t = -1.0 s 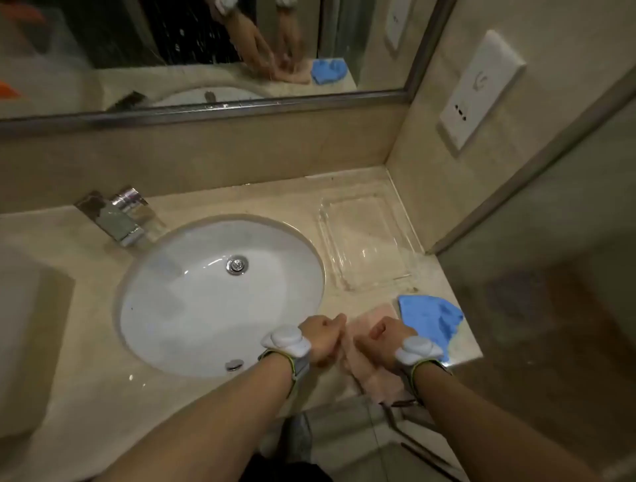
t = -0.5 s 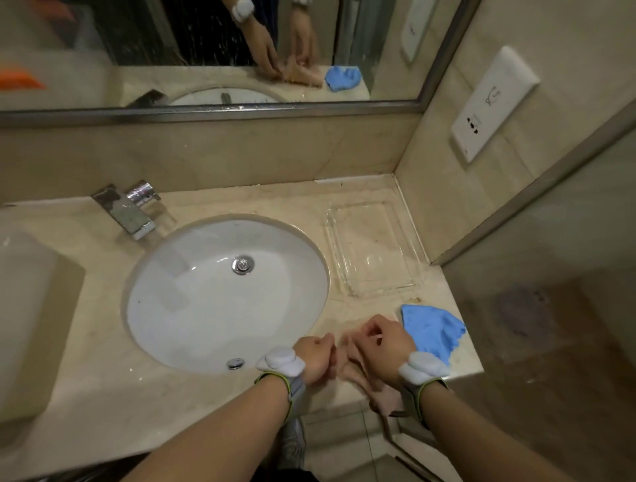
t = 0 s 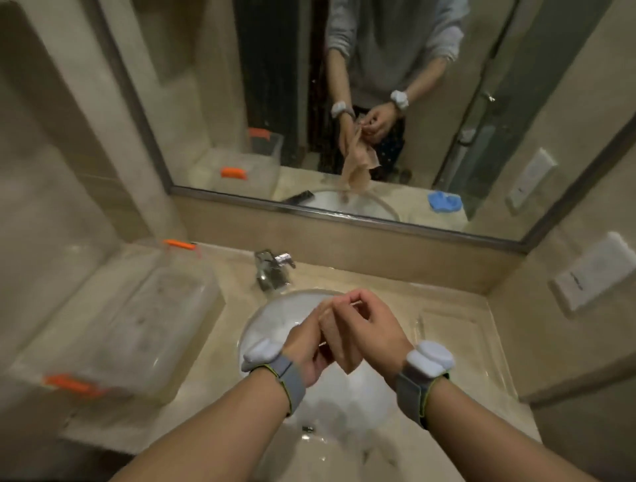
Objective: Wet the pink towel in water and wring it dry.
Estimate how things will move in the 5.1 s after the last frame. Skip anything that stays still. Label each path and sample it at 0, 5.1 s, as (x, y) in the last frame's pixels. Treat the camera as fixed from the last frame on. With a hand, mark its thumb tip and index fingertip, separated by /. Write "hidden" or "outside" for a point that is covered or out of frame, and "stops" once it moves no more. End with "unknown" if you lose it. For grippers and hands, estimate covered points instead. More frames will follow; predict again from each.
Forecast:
pink towel: (341, 338) (118, 299)
left hand: (333, 300)/(347, 313) (106, 267)/(121, 277)
right hand: (336, 296)/(336, 306) (121, 268)/(137, 285)

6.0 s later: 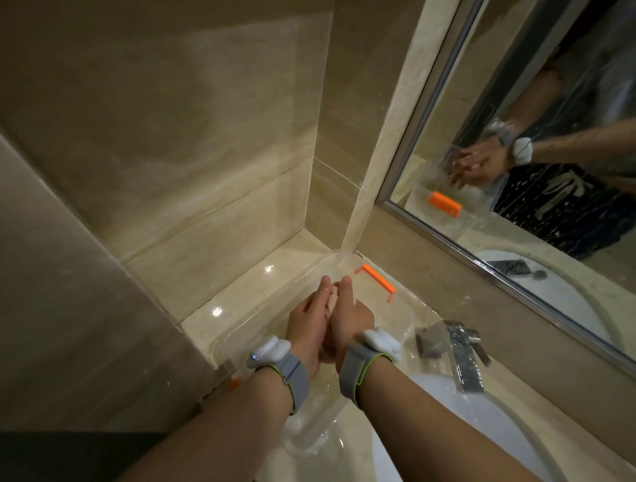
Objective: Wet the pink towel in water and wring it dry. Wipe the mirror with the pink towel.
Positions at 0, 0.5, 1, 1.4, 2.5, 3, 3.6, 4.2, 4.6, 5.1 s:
pink towel: (331, 316) (332, 331) (325, 322) (323, 315) (329, 320) (329, 317) (356, 298) (425, 284) (458, 281) (555, 213)
left hand: (328, 279)/(342, 292) (330, 268)/(353, 298) (329, 264)/(336, 292) (317, 266)/(330, 283) (325, 279)/(326, 309) (331, 277)/(338, 307) (337, 247)/(333, 283) (428, 257)/(426, 258) (442, 208)/(447, 207) (548, 58)/(540, 81)
right hand: (347, 276)/(325, 301) (313, 296)/(303, 324) (307, 345)/(309, 336) (297, 336)/(310, 334) (310, 333)/(320, 320) (304, 330)/(328, 316) (375, 289)/(377, 280) (451, 269)/(460, 278) (490, 266)/(516, 254) outside

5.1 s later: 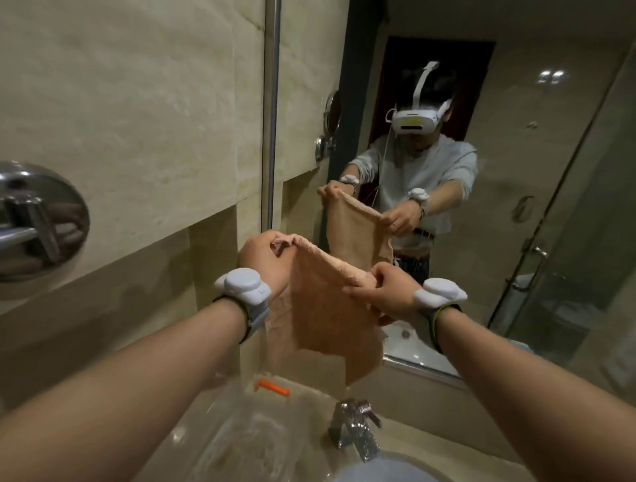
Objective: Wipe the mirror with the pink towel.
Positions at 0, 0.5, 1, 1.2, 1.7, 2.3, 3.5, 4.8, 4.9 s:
pink towel: (323, 310) (363, 208) (382, 66) (380, 25) (382, 15) (377, 3) outside (388, 2) outside
left hand: (291, 244)/(290, 254) (318, 120)/(308, 128) outside outside outside outside outside outside outside
right hand: (343, 289)/(366, 286) (424, 139)/(425, 139) outside outside outside outside outside outside outside

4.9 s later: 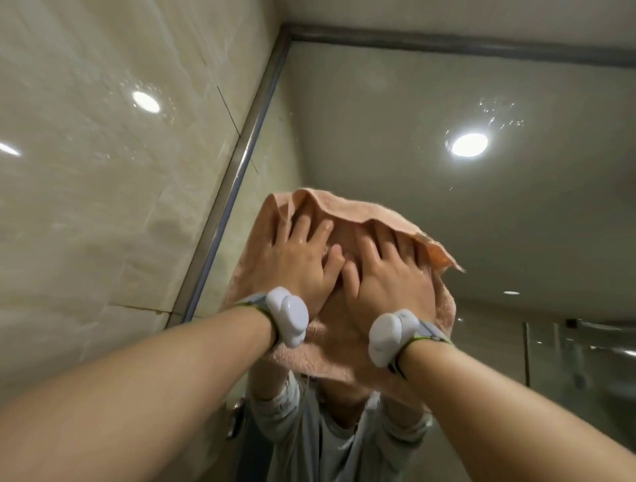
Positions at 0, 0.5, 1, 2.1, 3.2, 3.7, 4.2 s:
pink towel: (343, 293) (345, 259) (346, 279) (401, 299) (416, 312) (428, 371) (471, 370)
left hand: (334, 246)/(323, 223) (336, 222)/(328, 201) (338, 238)/(329, 215) (397, 261)/(381, 233) (412, 273)/(398, 245) (425, 328)/(409, 297) (468, 322)/(445, 290)
right hand: (352, 260)/(361, 244) (359, 228)/(365, 224) (358, 246)/(367, 232) (416, 264)/(427, 234) (434, 279)/(444, 250) (449, 340)/(457, 310) (489, 332)/(496, 301)

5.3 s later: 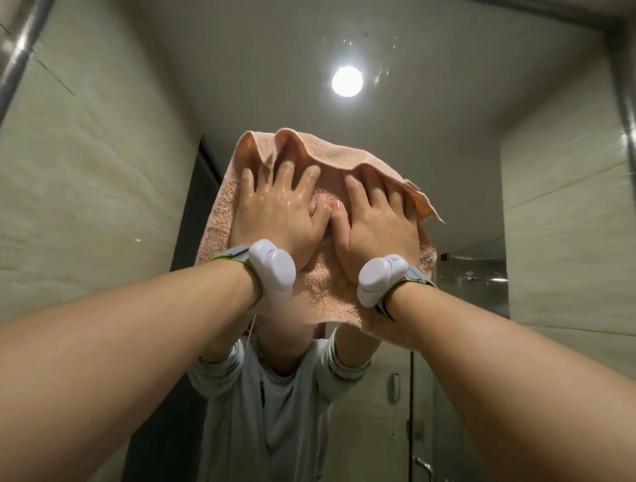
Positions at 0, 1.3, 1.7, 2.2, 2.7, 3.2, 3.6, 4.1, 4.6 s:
pink towel: (323, 234) (397, 267) (408, 245) (409, 262) (445, 326) (490, 309) (524, 283) (545, 276) (559, 297)
left hand: (319, 198)/(307, 171) (400, 234)/(382, 202) (413, 217)/(391, 187) (418, 231)/(399, 204) (456, 288)/(431, 259) (510, 269)/(482, 242) (542, 248)/(517, 222) (567, 244)/(550, 213) (590, 269)/(570, 235)
right hand: (340, 202)/(351, 174) (418, 236)/(424, 206) (429, 220)/(432, 191) (436, 239)/(443, 211) (467, 299)/(469, 274) (514, 282)/(519, 253) (551, 258)/(554, 229) (575, 256)/(582, 226) (591, 280)/(597, 251)

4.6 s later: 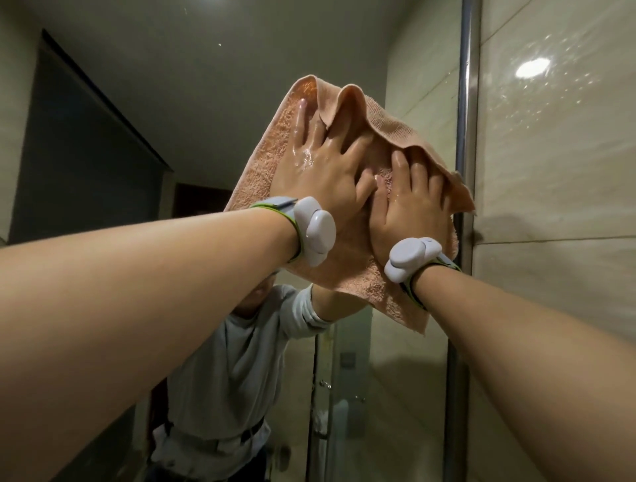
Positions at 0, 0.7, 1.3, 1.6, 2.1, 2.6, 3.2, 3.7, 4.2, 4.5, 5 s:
pink towel: (356, 201) (342, 283) (264, 269) (235, 244) (228, 256) (193, 333) (130, 339) (48, 248) (21, 234) outside outside
left hand: (372, 163)/(369, 129) (358, 260)/(354, 222) (270, 241)/(269, 197) (231, 213)/(226, 173) (214, 228)/(207, 189) (184, 306)/(182, 259) (120, 308)/(118, 249) (22, 213)/(31, 162) outside outside outside
right hand: (383, 180)/(400, 150) (375, 269)/(394, 244) (288, 247)/(312, 217) (252, 216)/(278, 184) (240, 230)/(264, 195) (204, 305)/(229, 268) (142, 302)/(169, 260) (49, 209)/(87, 173) (14, 190)/(58, 153) outside/(35, 186) outside

